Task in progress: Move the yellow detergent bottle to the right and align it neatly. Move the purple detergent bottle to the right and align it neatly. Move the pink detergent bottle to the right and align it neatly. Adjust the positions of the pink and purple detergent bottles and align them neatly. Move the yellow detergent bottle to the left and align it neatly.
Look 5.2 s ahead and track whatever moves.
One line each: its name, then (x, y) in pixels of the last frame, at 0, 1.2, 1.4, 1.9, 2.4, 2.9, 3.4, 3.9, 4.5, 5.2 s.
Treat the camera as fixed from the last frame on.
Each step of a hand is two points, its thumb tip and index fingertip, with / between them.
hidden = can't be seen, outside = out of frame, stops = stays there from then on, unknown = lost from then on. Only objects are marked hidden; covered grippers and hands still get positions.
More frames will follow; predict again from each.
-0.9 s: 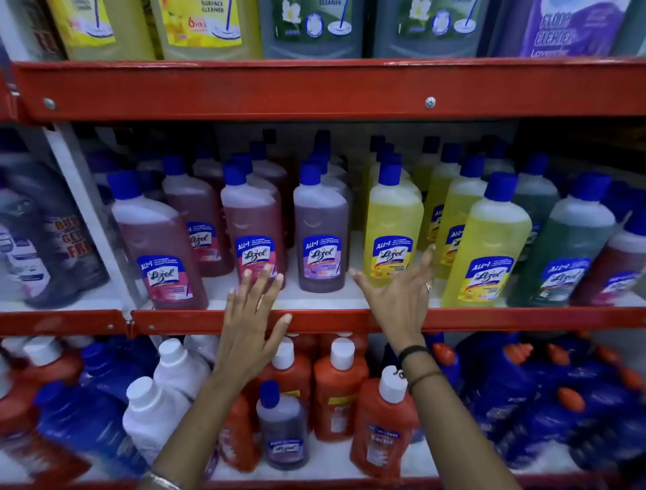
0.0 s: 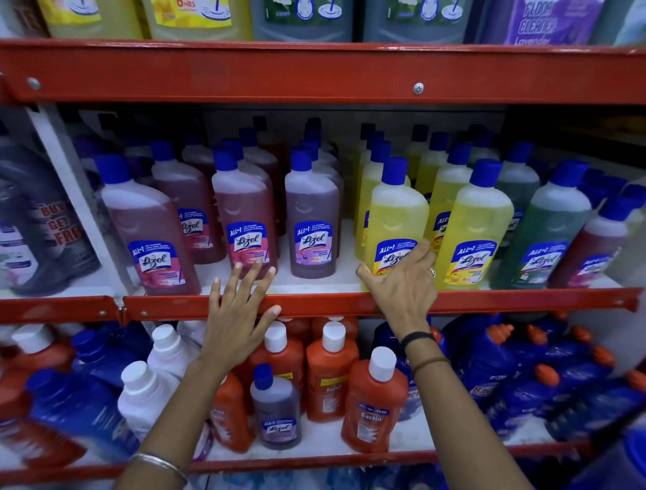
purple Lizol detergent bottle: (313, 217) (314, 220) (315, 225) (315, 232) stops
pink Lizol detergent bottle: (244, 217) (244, 217) (244, 217) (244, 217) (248, 217) (241, 228) (234, 233) stops
left hand: (277, 305)/(269, 269) (250, 317)/(238, 278) (249, 317)/(239, 279) (221, 329)/(214, 289) (207, 331)/(200, 292) (207, 334)/(200, 294) (228, 288)/(205, 246) (227, 289)/(209, 251) (308, 295)/(289, 254) (370, 289)/(356, 251)
right hand: (361, 264)/(425, 242) (287, 258)/(346, 229) (289, 265)/(351, 236) (251, 289)/(291, 261) (219, 248)/(281, 217) (214, 268)/(274, 233) (233, 267)/(244, 259) (263, 273)/(274, 258) (346, 270)/(341, 253) (430, 269)/(425, 249)

